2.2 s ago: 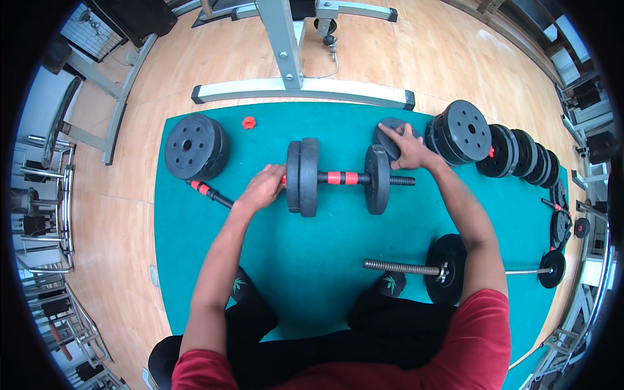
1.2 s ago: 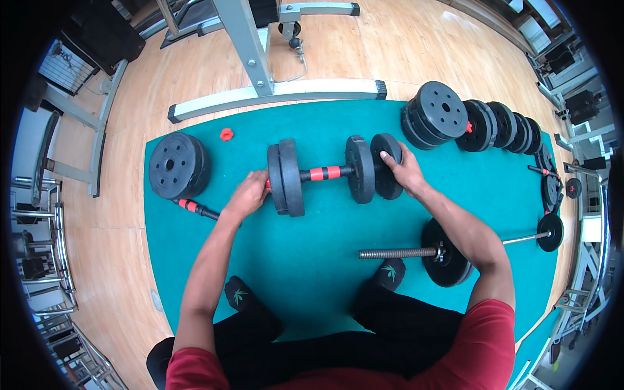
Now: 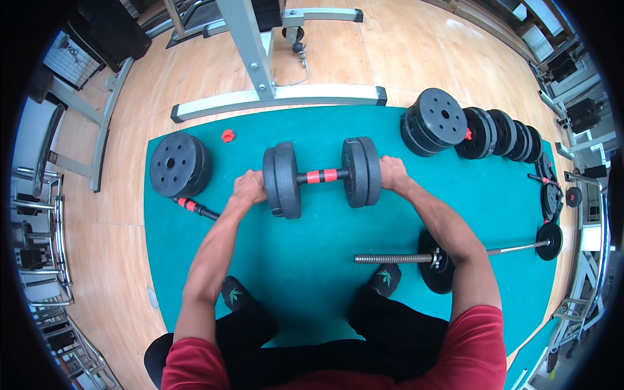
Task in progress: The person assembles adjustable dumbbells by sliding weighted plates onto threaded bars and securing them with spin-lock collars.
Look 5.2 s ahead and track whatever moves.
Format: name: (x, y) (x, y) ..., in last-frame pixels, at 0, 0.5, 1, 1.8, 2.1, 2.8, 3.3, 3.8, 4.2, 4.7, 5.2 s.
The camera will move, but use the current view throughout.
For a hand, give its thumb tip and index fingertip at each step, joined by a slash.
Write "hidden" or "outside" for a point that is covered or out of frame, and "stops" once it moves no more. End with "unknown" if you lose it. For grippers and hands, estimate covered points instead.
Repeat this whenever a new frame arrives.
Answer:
adjustable dumbbell with red handle: (322, 176) (338, 145) (343, 120) (348, 117) (349, 117) (349, 114) (349, 116) (350, 118) (350, 119) (349, 113) (348, 112)
small dark gray weight plate: (371, 172) (388, 143) (391, 118) (395, 115) (393, 115) (391, 114) (394, 114) (396, 115) (393, 115) (392, 112) (388, 110)
left hand: (267, 189)/(262, 183) (281, 157)/(277, 153) (290, 130)/(285, 125) (288, 126)/(292, 113) (295, 128)/(283, 109) (324, 104)/(300, 93) (328, 113)/(301, 99) (310, 123)/(287, 108) (339, 144)/(298, 107) (332, 116)/(299, 90) (335, 116)/(300, 93)
right hand: (375, 175)/(378, 172) (391, 147)/(393, 148) (396, 120)/(398, 119) (409, 130)/(410, 110) (382, 130)/(408, 108) (375, 126)/(401, 107) (374, 127)/(402, 104) (379, 125)/(407, 104) (379, 128)/(403, 103) (377, 122)/(403, 100) (376, 115)/(400, 92)

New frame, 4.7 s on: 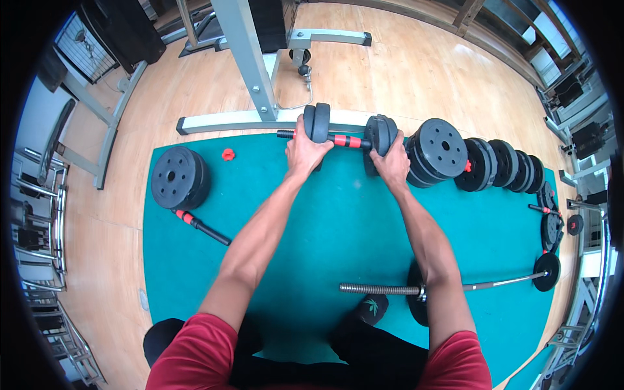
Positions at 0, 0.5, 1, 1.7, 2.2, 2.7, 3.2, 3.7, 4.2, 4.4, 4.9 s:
small dark gray weight plate: (390, 142) (387, 139) (392, 145) (395, 145) (389, 144) (389, 147) (391, 149) (400, 150) (402, 149) (389, 148) (386, 145)
left hand: (329, 144)/(298, 116) (332, 144)/(299, 119) (329, 154)/(297, 125) (320, 158)/(292, 130) (336, 162)/(297, 130) (330, 159)/(297, 129) (324, 158)/(286, 135) (314, 163)/(279, 141) (320, 168)/(296, 138) stops
right hand: (374, 151)/(402, 130) (374, 145)/(400, 122) (374, 146)/(406, 124) (377, 144)/(407, 123) (375, 150)/(400, 129) (371, 152)/(401, 131) (389, 141)/(403, 134) (399, 138)/(415, 132) (386, 149)/(414, 135) (371, 154)/(401, 132) (375, 158)/(399, 126)

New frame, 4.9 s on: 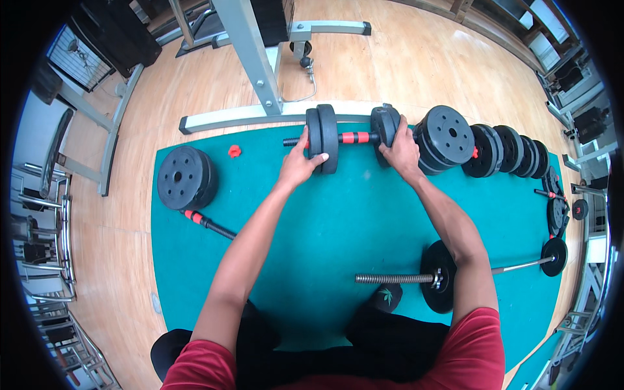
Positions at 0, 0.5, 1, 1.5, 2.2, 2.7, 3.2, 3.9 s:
pair of dark gray weight plates: (180, 177) (180, 177) (180, 177) (180, 177) (182, 176) (192, 175) (200, 197) (244, 194)
left hand: (327, 158)/(303, 127) (324, 161)/(295, 135) (257, 184)/(247, 181) (176, 243)/(177, 235) (168, 185)/(168, 185) (182, 167)/(186, 174) (194, 188)/(185, 192) (209, 221)/(203, 213)
right hand: (383, 147)/(406, 115) (381, 145)/(409, 114) (347, 195)/(336, 190) (292, 219)/(283, 212) (202, 177)/(221, 155) (199, 171)/(225, 173) (217, 198)/(232, 196) (259, 197)/(263, 167)

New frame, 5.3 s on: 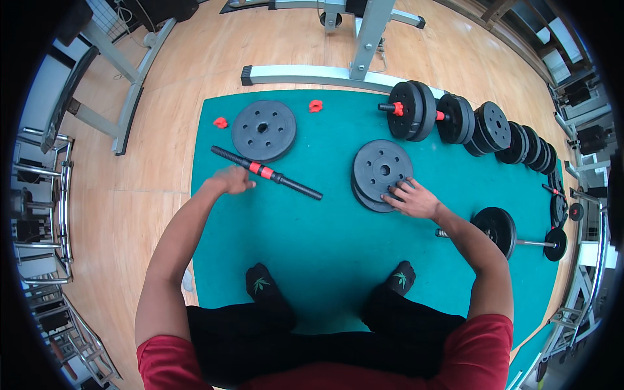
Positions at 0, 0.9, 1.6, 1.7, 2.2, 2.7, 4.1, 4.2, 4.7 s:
large dark gray weight plate: (263, 129) (272, 144) (311, 139) (308, 144) (312, 143) (300, 153) (295, 153) stops
small dark gray weight plate: hidden (258, 127) (269, 132) (269, 132) (281, 129) (225, 124) (248, 158) (259, 150) (293, 139)
left hand: (255, 184)/(241, 181) (242, 132)/(234, 131) (262, 128)/(244, 132) (260, 125)/(244, 132) (277, 116)/(268, 115) (221, 113)/(207, 120) (239, 141)/(230, 150) (248, 136)/(241, 145) (275, 132)/(258, 140)
right hand: (396, 208)/(384, 197) (284, 149)/(298, 151) (321, 156)/(321, 131) (320, 162)/(317, 136) (329, 163)/(319, 134) (278, 168)/(271, 152) (329, 203)/(324, 180) (329, 202)/(325, 181) (329, 228)/(321, 205)

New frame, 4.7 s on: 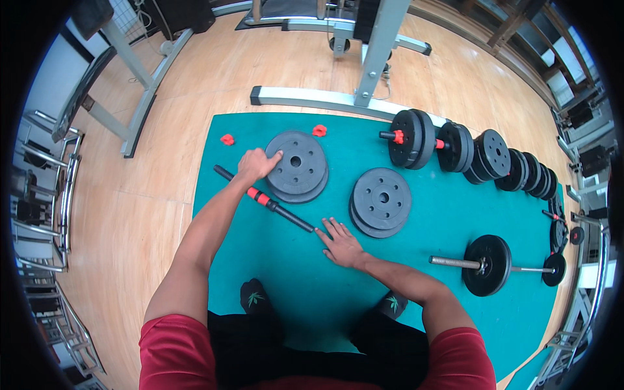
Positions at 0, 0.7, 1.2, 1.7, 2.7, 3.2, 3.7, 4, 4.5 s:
large dark gray weight plate: (298, 176) (298, 176) (298, 176) (298, 176) (298, 176) (298, 176) (294, 172) (289, 174) (281, 195)
small dark gray weight plate: (295, 162) (298, 169) (298, 169) (298, 169) (232, 204) (217, 207) stops
black threaded dumbbell bar with red grip: (258, 196) (258, 197) (273, 216) (343, 212) (374, 230) (385, 183) (380, 203) (392, 201) (376, 206)
left hand: (279, 154)/(262, 160) (259, 209)/(258, 194) (271, 224)/(271, 211) (268, 204)/(268, 194) (248, 229)/(241, 190) (281, 196)/(267, 170) (306, 209)/(313, 170) (303, 200)/(303, 158) (278, 180)/(281, 177)
right hand: (325, 250)/(319, 228) (310, 220)/(315, 204) (300, 229)/(303, 216) (361, 225)/(366, 210) (380, 244)/(388, 238) (383, 197)/(394, 190) (381, 213)/(395, 207) (387, 208)/(400, 207) (383, 211)/(389, 204)

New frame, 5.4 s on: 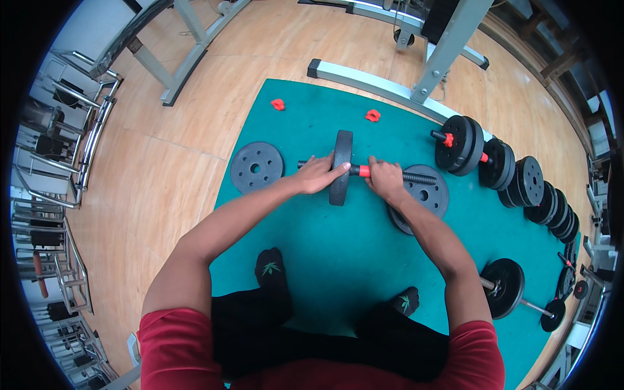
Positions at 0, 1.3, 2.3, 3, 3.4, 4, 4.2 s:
large dark gray weight plate: (341, 168) (351, 168) (355, 168) (353, 166) (351, 166) (349, 167) (345, 166)
small dark gray weight plate: (256, 169) (258, 171) (265, 171) (300, 164) (324, 162) (334, 164) (329, 164)
black threaded dumbbell bar with red grip: (371, 172) (379, 178) (382, 177) (378, 173) (377, 175) (373, 175) (370, 173)
left hand: (347, 165)/(338, 155) (261, 166)/(237, 152) (263, 171)/(238, 159) (306, 146)/(287, 143) (336, 144)/(316, 142) (323, 167)/(332, 150) (321, 168)/(328, 153)
right hand: (369, 179)/(374, 166) (365, 174)/(368, 171) (368, 175)/(371, 175) (369, 171)/(370, 168) (368, 169)/(370, 169) (364, 169)/(364, 168) (360, 167)/(360, 165)

